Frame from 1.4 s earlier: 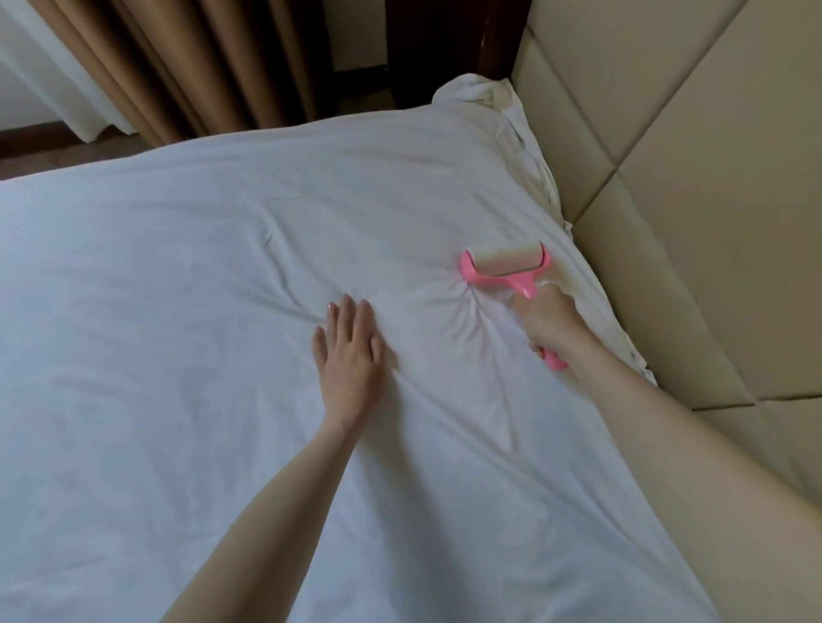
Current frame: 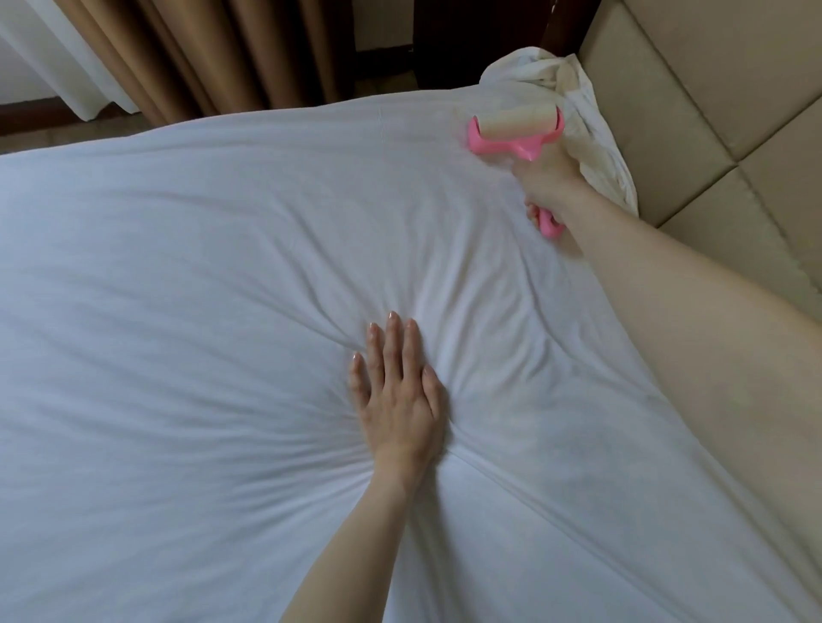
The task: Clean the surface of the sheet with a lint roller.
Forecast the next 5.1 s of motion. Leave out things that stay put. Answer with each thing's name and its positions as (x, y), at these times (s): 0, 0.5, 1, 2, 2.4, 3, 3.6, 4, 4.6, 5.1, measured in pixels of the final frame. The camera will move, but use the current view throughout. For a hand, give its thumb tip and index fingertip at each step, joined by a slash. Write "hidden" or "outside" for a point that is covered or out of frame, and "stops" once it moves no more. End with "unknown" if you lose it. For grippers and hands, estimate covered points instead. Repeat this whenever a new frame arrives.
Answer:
pink lint roller: (521, 140) (551, 260) (596, 491) outside outside outside outside outside outside outside
left hand: (420, 371)/(401, 324) (421, 371)/(404, 322) (450, 555)/(432, 476) outside outside unknown
right hand: (518, 166)/(524, 180) (553, 286)/(558, 300) (581, 530)/(594, 559) outside outside unknown

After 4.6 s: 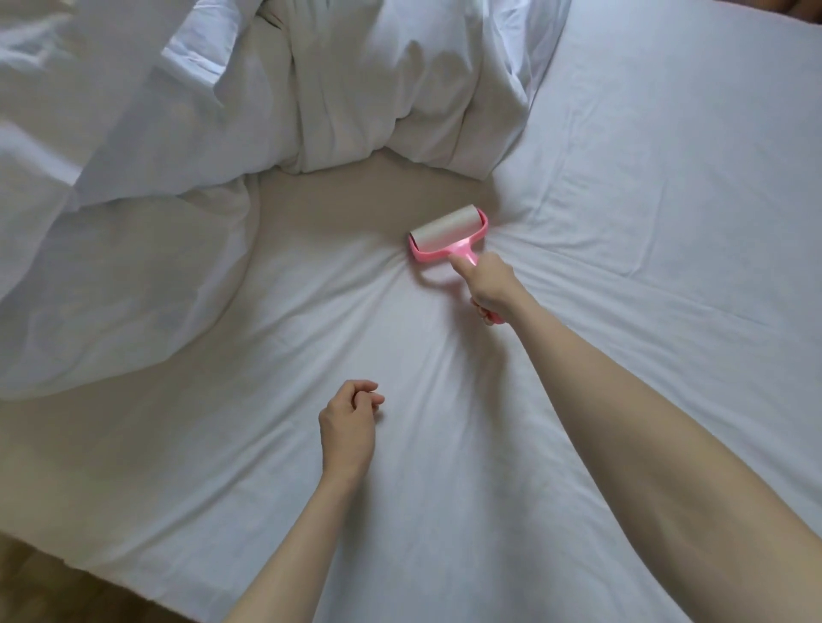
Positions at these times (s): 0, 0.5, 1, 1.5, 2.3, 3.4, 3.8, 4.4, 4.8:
pink lint roller: (455, 248) (428, 198) (497, 338) (638, 586) outside (243, 526) (207, 391) (241, 474) (231, 449)
left hand: (359, 397)/(379, 388) (341, 341)/(361, 331) (375, 418)/(396, 407) (450, 595)/(476, 576) outside (90, 506)/(118, 501) (81, 457)/(107, 452) (88, 488)/(117, 482) (115, 488)/(143, 484)
right hand: (455, 255)/(473, 281) (433, 210)/(443, 230) (495, 351)/(512, 392) outside outside (242, 584)/(243, 595) (215, 426)/(216, 439) (245, 530)/(245, 542) (234, 498)/(238, 507)

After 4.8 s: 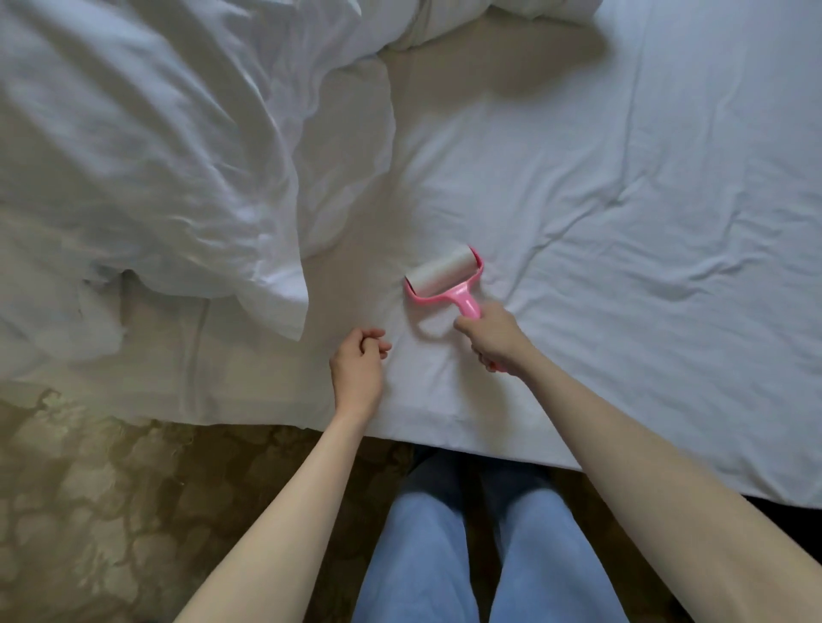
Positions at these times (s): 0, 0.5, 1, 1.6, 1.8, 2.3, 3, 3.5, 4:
pink lint roller: (451, 289) (529, 366) (728, 377) (812, 226) outside outside outside outside outside
left hand: (365, 338)/(384, 333) (425, 333)/(443, 329) (503, 332)/(521, 328) (676, 316)/(690, 306) (714, 314)/(730, 299) outside outside outside outside
right hand: (464, 326)/(472, 330) (546, 407)/(557, 413) (712, 414)/(709, 420) (804, 258)/(807, 254) outside outside outside outside outside

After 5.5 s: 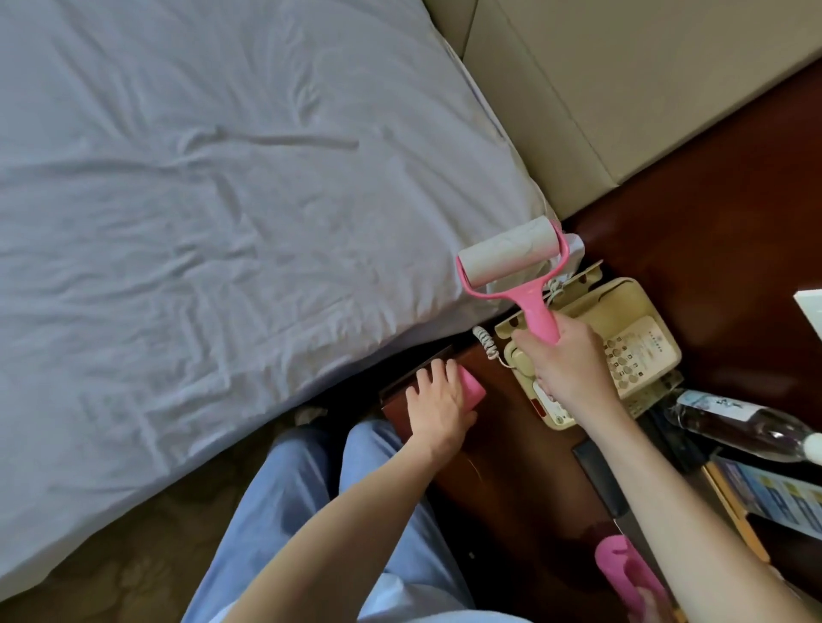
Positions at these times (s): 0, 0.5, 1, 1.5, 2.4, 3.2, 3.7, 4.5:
pink lint roller: (520, 277) (507, 251) (250, 131) hidden hidden hidden hidden hidden
pink plastic roller cover: (465, 388) (402, 329) outside hidden hidden hidden hidden hidden
left hand: (473, 414)/(448, 365) (430, 342)/(382, 296) outside unknown
right hand: (515, 333)/(532, 350) (504, 327)/(535, 351) (325, 289)/(402, 327) unknown

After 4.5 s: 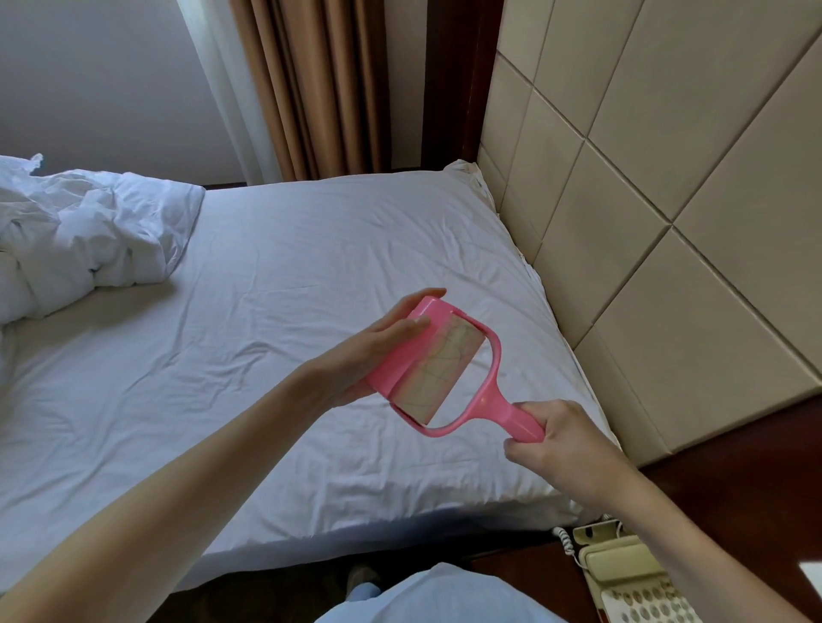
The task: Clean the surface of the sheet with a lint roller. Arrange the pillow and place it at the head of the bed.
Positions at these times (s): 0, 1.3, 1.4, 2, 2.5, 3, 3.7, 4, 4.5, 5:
pink lint roller: (462, 387) (461, 383) (459, 379) (484, 408) (517, 513) (541, 586) (557, 611) (550, 606) (550, 606) hidden
pink plastic roller cover: (410, 347) (405, 346) (416, 350) (454, 386) (493, 494) (525, 564) (544, 584) (530, 580) stops
left hand: (433, 313)/(448, 296) (439, 315)/(448, 308) (455, 319)/(468, 309) (452, 360)/(467, 375) (437, 426)/(447, 418) (466, 439)/(474, 433) (473, 463)/(483, 457) (450, 466)/(468, 460) (289, 432)/(307, 423) (125, 370)/(146, 356)
right hand: (508, 444)/(546, 445) (504, 445)/(538, 447) (504, 439)/(544, 437) (518, 463)/(548, 456) (544, 564)/(563, 565) outside outside (547, 565)/(540, 559) (380, 440)/(375, 436) (203, 324)/(188, 322)

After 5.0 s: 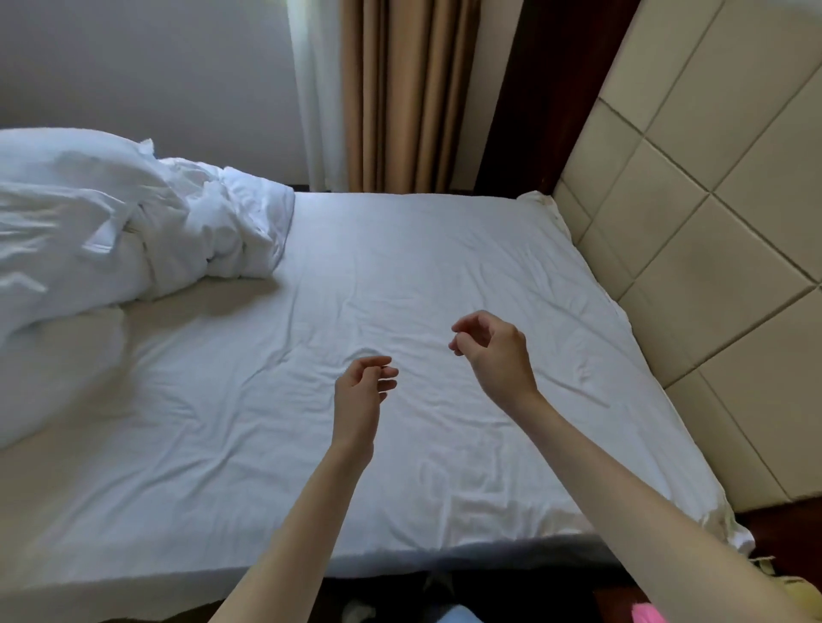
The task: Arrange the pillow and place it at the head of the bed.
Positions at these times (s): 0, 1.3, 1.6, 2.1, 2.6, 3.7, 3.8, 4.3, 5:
white pillow: (45, 238) (45, 238) (45, 238) (45, 238) (45, 238) outside outside outside outside
left hand: (375, 372)/(392, 361) outside/(8, 204) outside outside outside outside outside outside outside
right hand: (462, 338)/(454, 335) (148, 151)/(119, 143) (12, 127)/outside outside outside outside outside outside outside

